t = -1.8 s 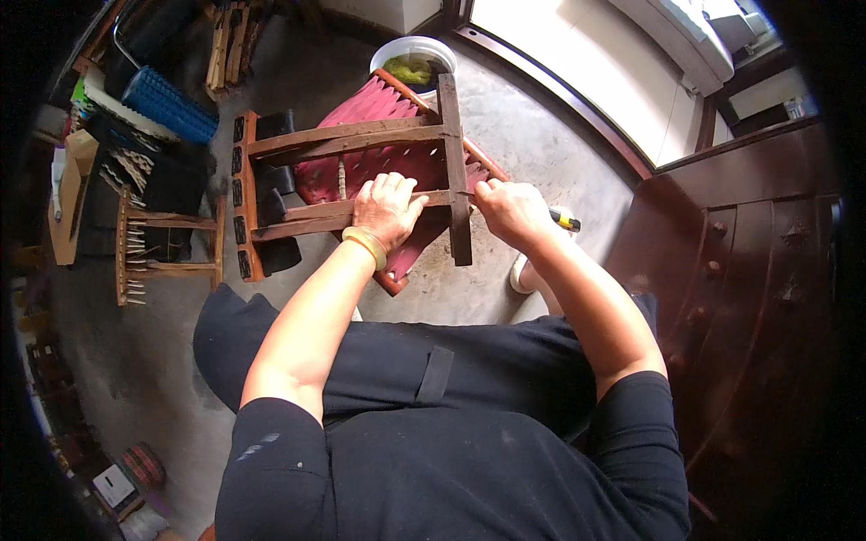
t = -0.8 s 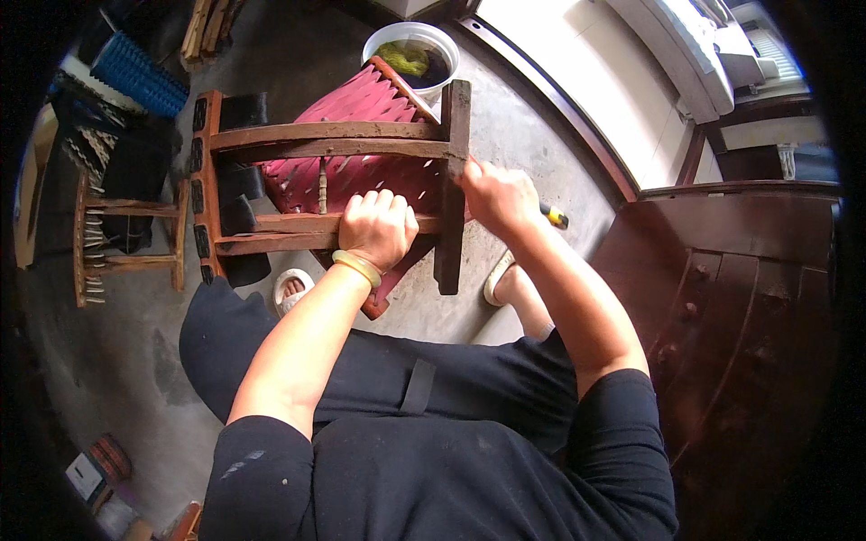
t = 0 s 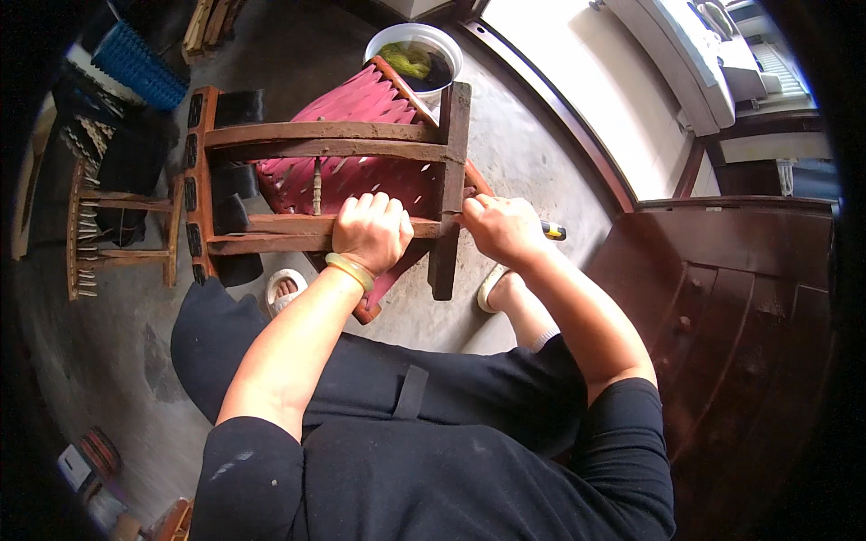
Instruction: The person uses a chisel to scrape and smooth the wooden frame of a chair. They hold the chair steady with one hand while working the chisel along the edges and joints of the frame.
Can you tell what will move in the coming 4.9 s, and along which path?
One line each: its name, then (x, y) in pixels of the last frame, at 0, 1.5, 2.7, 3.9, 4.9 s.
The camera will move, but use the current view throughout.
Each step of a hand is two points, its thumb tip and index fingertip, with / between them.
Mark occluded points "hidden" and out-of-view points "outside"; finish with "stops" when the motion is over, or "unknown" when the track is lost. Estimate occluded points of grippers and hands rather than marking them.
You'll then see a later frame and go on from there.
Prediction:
chisel with black and yellow handle: (511, 222) (511, 222) (500, 229) (499, 187) (496, 191)
right hand: (471, 213)/(478, 211) (474, 220)/(477, 215) (465, 224)/(470, 225) (463, 183)/(476, 186) (460, 177)/(474, 182)

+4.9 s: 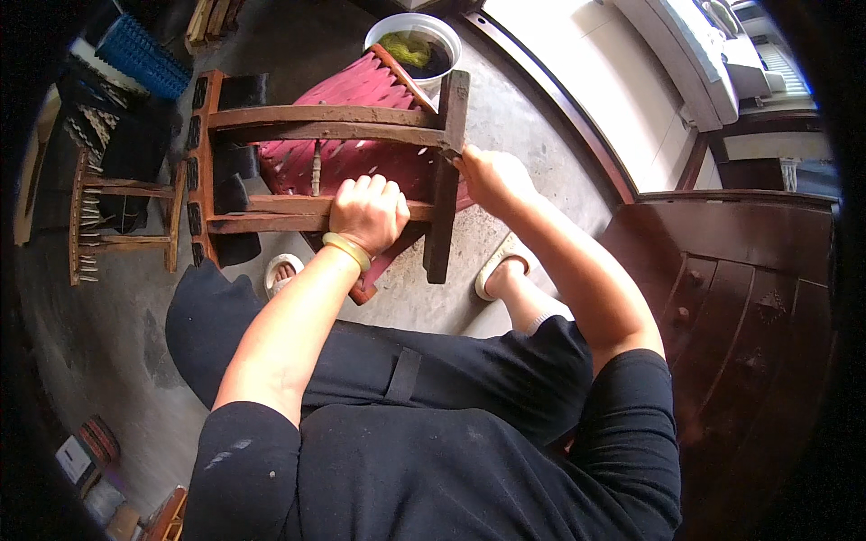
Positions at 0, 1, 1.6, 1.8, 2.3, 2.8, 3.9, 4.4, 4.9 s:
chisel with black and yellow handle: (492, 176) (493, 224) (489, 266) (494, 241) (492, 258) (485, 292) (490, 265) (492, 261) (493, 257)
right hand: (457, 162)/(471, 167) (457, 210)/(470, 212) (454, 251)/(467, 251) (461, 235)/(471, 239) (461, 248)/(471, 246) (450, 279)/(464, 279) (454, 255)/(470, 255) (458, 247)/(470, 252) (459, 245)/(477, 250)

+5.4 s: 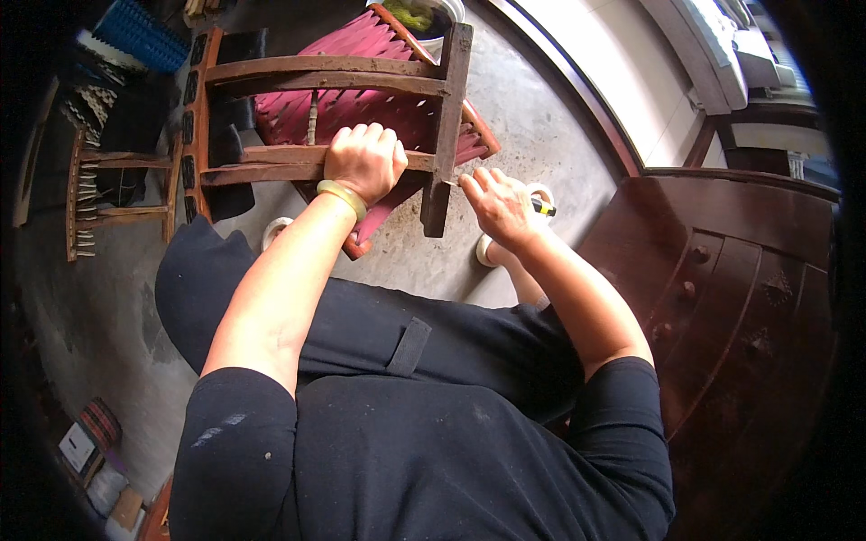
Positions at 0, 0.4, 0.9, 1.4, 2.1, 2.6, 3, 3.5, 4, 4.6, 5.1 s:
chisel with black and yellow handle: (501, 196) (501, 197) (500, 199) (503, 199) (495, 228) (494, 229) (500, 217) (495, 225) (478, 277) (467, 283) (466, 273)
left hand: (396, 144)/(386, 148) (396, 145)/(387, 151) (395, 144)/(385, 149) (397, 144)/(386, 149) (397, 145)/(386, 150) (396, 144)/(386, 148) (398, 144)/(387, 149) (397, 145)/(387, 149) (398, 139)/(385, 144) (386, 171)/(384, 144) (391, 247)/(388, 230)
right hand: (473, 196)/(471, 188) (470, 197)/(470, 190) (468, 199)/(468, 193) (471, 199)/(474, 193) (464, 232)/(467, 227) (464, 234)/(466, 229) (470, 220)/(470, 214) (465, 231)/(467, 224) (458, 265)/(461, 262) (442, 254)/(450, 257) (436, 250)/(445, 248)

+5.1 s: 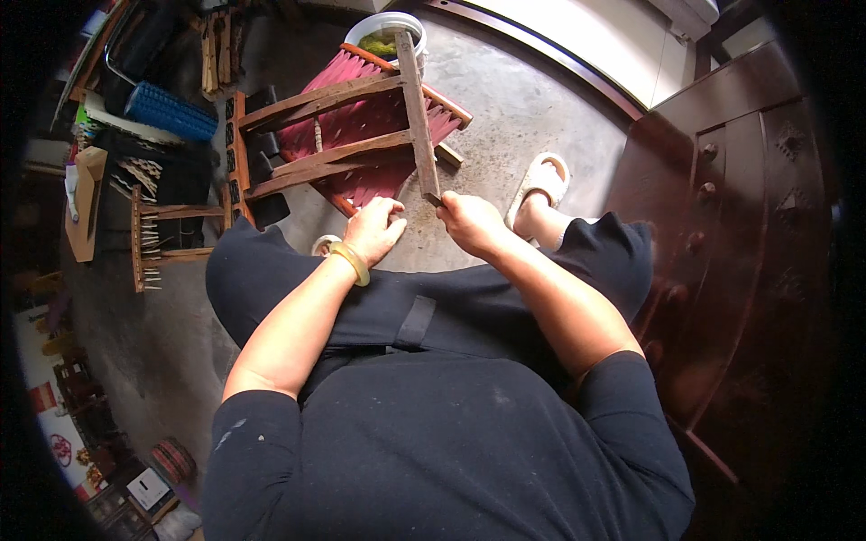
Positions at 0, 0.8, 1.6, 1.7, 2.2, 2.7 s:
chisel with black and yellow handle: (471, 227) (480, 198) (479, 205) (484, 203) (479, 143) (502, 189)
left hand: (402, 221)/(399, 209) (419, 150)/(409, 163) (427, 232)/(420, 234) (431, 254)/(418, 244) (371, 157)/(350, 135) (376, 158)/(356, 141)
right hand: (437, 211)/(447, 210) (456, 172)/(465, 179) (446, 188)/(455, 189) (453, 191)/(458, 190) (440, 147)/(444, 146) (464, 198)/(467, 193)

